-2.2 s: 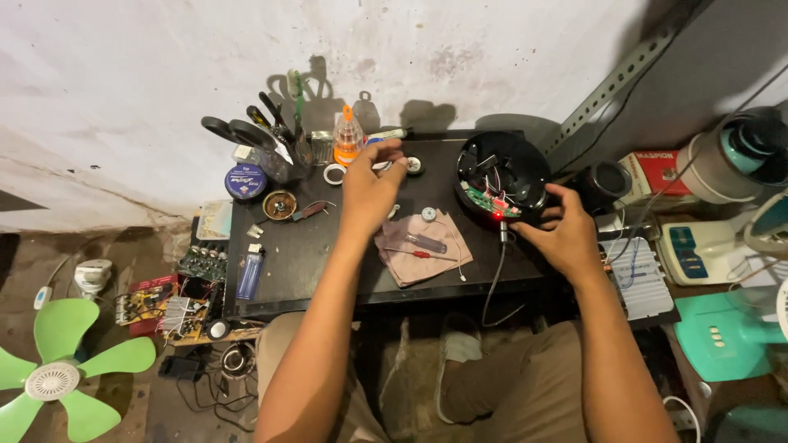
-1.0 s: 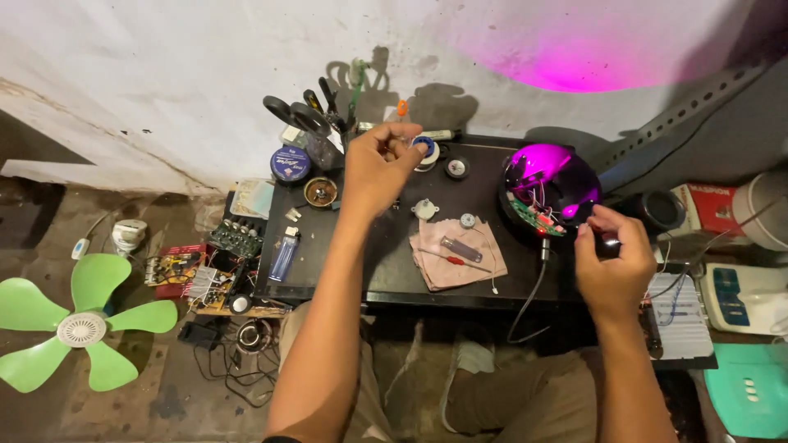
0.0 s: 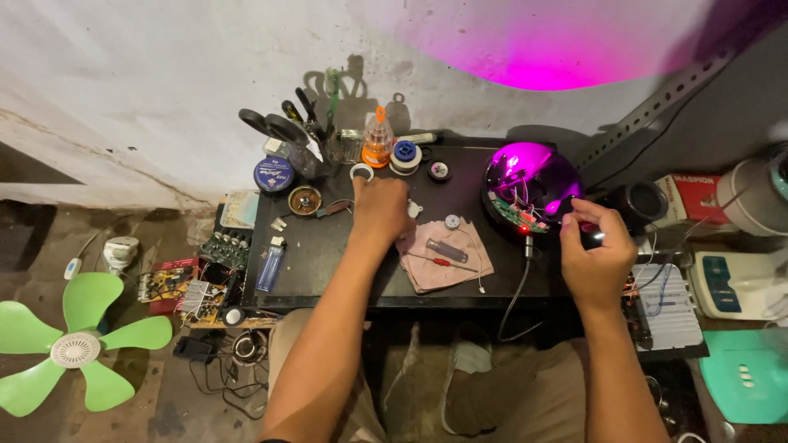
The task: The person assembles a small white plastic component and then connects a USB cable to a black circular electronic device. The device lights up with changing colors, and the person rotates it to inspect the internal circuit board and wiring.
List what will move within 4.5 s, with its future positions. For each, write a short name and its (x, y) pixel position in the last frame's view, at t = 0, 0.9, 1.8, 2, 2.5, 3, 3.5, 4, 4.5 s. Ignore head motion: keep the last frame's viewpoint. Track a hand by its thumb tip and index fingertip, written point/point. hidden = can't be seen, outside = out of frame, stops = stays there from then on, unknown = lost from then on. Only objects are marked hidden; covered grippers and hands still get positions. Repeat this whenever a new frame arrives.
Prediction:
black round electronic device with cable: (531, 190) (531, 190) (533, 190) (531, 191) (523, 191) (495, 192) (503, 185) stops
small white plastic component: (412, 209) (461, 180) (429, 204) (428, 209) stops
left hand: (401, 220)/(400, 209) (466, 198)/(460, 168) (425, 217)/(422, 199) (423, 222)/(416, 204) (463, 158)/(449, 168) (432, 139)/(487, 170) (466, 157)/(461, 169) (481, 191)/(468, 175) (481, 191)/(470, 175)
right hand: (570, 214)/(574, 202) (572, 212)/(576, 201) (573, 201)/(578, 197) (576, 201)/(572, 196) (574, 190)/(567, 194) (550, 180)/(542, 185) (564, 176)/(552, 180) stops

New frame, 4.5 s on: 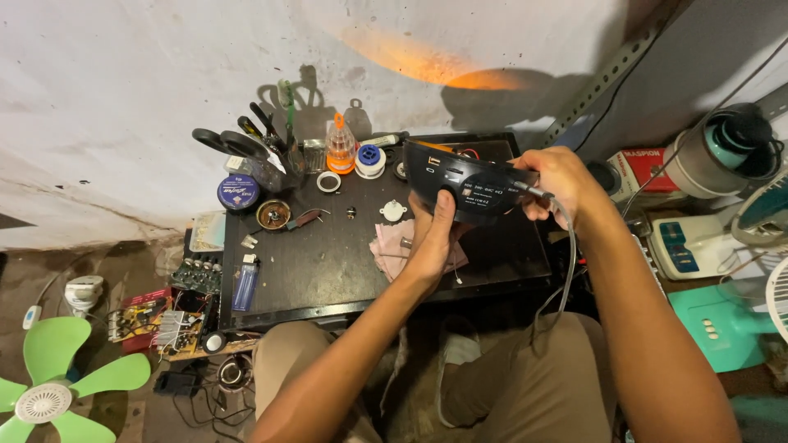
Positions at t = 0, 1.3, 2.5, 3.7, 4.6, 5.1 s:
left hand: (443, 188)/(432, 173) (438, 190)/(426, 180) (445, 184)/(424, 178) (451, 192)/(411, 175) (448, 192)/(420, 174) (446, 191)/(421, 171)
right hand: (521, 169)/(508, 172) (520, 170)/(509, 173) (544, 112)/(526, 118) (501, 185)/(510, 175) (501, 189)/(510, 179) (501, 191)/(510, 182)

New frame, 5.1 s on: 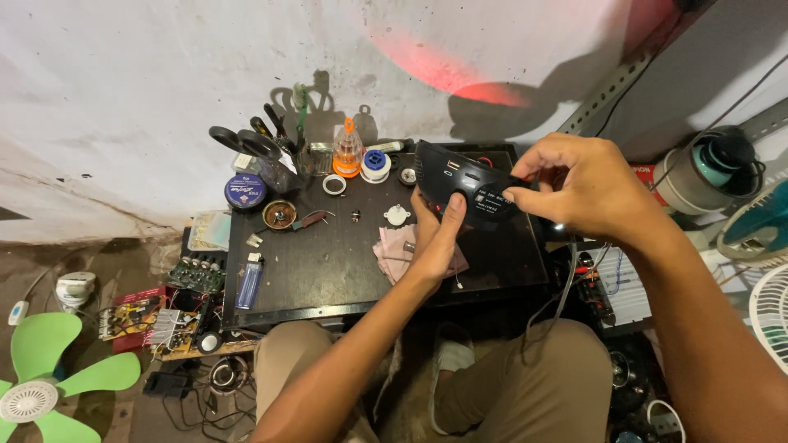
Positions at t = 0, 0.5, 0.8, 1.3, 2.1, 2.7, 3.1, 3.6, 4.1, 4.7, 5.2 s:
black round electronic device with cable: (469, 183) (469, 183) (469, 183) (470, 183) (470, 183) (469, 183) (471, 183) (472, 184) (472, 188) (506, 184) (465, 178)
left hand: (457, 195)/(429, 177) (456, 196)/(428, 178) (458, 195)/(429, 178) (459, 195)/(429, 178) (456, 195)/(430, 177) (457, 195)/(428, 177) (456, 196)/(432, 177) (450, 192)/(439, 179) (462, 217)/(438, 179) (475, 228)/(454, 153) (401, 183)/(402, 158)
right hand: (509, 198)/(518, 189) (509, 197)/(519, 192) (507, 197)/(519, 191) (508, 197)/(518, 192) (508, 197)/(517, 188) (506, 197)/(518, 190) (510, 199)/(518, 187) (511, 180)/(510, 175) (475, 281)/(510, 231) (487, 259)/(515, 204) (507, 231)/(519, 205)

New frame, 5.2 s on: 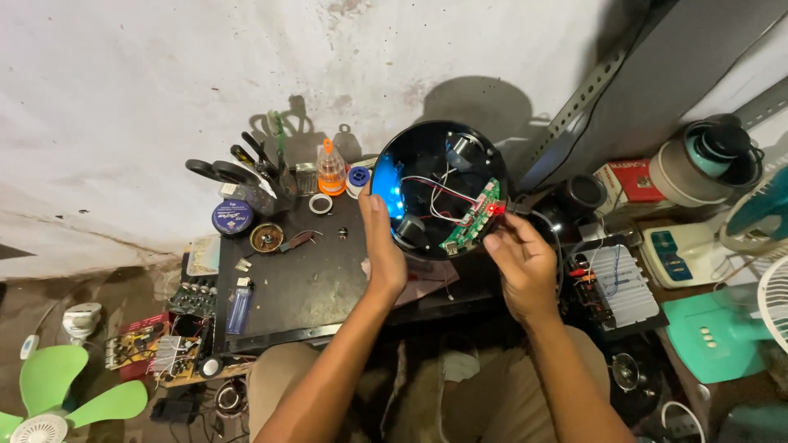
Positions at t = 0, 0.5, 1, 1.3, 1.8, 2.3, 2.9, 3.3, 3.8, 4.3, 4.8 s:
black round electronic device with cable: (440, 190) (452, 193) (457, 195) (461, 195) (466, 199) (473, 207) (458, 195) (456, 195) (459, 195) (461, 196) (465, 198)
left hand: (372, 200)/(376, 174) (391, 213)/(386, 180) (390, 217)/(403, 186) (396, 219)/(407, 187) (408, 235)/(398, 182) (429, 248)/(404, 193) (389, 218)/(396, 188) (384, 222)/(395, 199) (392, 216)/(400, 186) (410, 220)/(397, 179) (412, 220)/(401, 186)
right hand: (486, 239)/(497, 212) (497, 233)/(501, 220) (503, 239)/(513, 226) (504, 234)/(516, 218) (510, 231)/(512, 219) (509, 227)/(512, 218) (523, 236)/(513, 225) (521, 237)/(515, 225) (521, 238)/(515, 225) (523, 236)/(513, 224) (525, 236)/(518, 237)

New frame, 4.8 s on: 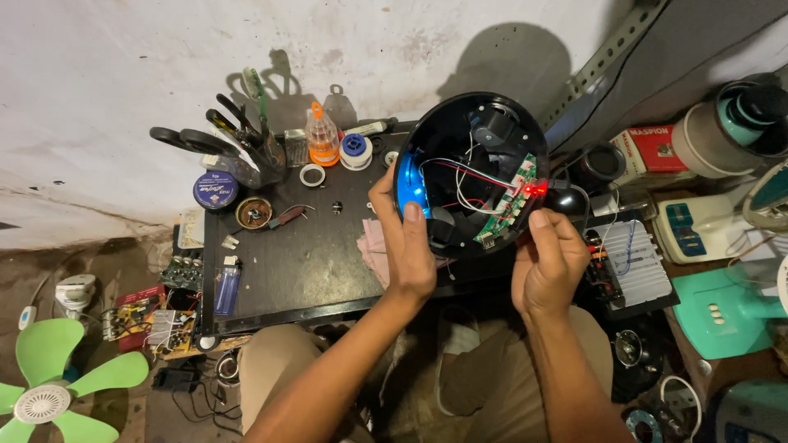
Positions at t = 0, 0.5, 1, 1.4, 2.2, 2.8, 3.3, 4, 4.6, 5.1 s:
black round electronic device with cable: (472, 175) (470, 175) (475, 179) (462, 172) (472, 183) (471, 193) (482, 201) (471, 210) stops
left hand: (409, 203)/(398, 161) (400, 197)/(400, 161) (413, 215)/(395, 161) (383, 203)/(394, 173) (413, 155)/(448, 170) (403, 164)/(449, 204) (395, 160)/(439, 158) (383, 164)/(446, 168) (395, 166)/(439, 165) (404, 168)/(437, 165)
right hand: (537, 217)/(529, 219) (535, 217)/(532, 225) (533, 214)/(526, 218) (530, 215)/(524, 212) (499, 234)/(544, 152) (497, 236)/(550, 151) (507, 232)/(554, 158) (495, 225)/(549, 169) (498, 225)/(546, 168) (505, 226)/(545, 168)

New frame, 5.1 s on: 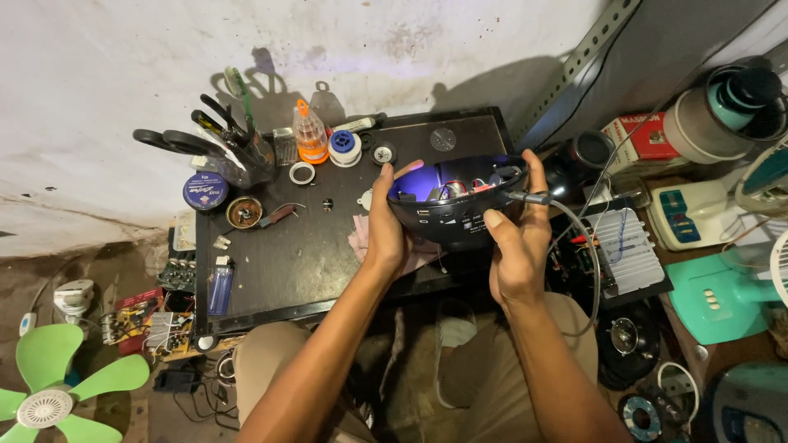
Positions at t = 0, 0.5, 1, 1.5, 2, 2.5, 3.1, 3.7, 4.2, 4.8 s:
black round electronic device with cable: (458, 202) (455, 200) (450, 196) (443, 188) (444, 191) (445, 195) (444, 197) (441, 190) stops
left hand: (389, 164)/(423, 159) (382, 162)/(426, 163) (355, 157)/(407, 146) (372, 175)/(377, 125) (366, 185)/(374, 123) (368, 202)/(371, 125) (363, 209)/(371, 128) (350, 197)/(365, 113) (347, 191)/(363, 118) (354, 191)/(367, 120)
right hand: (489, 218)/(527, 159) (485, 219)/(525, 162) (468, 235)/(527, 172) (467, 256)/(503, 228) (472, 263)/(507, 243) (479, 266)/(514, 247) (473, 272)/(513, 252) (472, 277)/(506, 262) (465, 273)/(506, 259) (462, 272)/(503, 254)

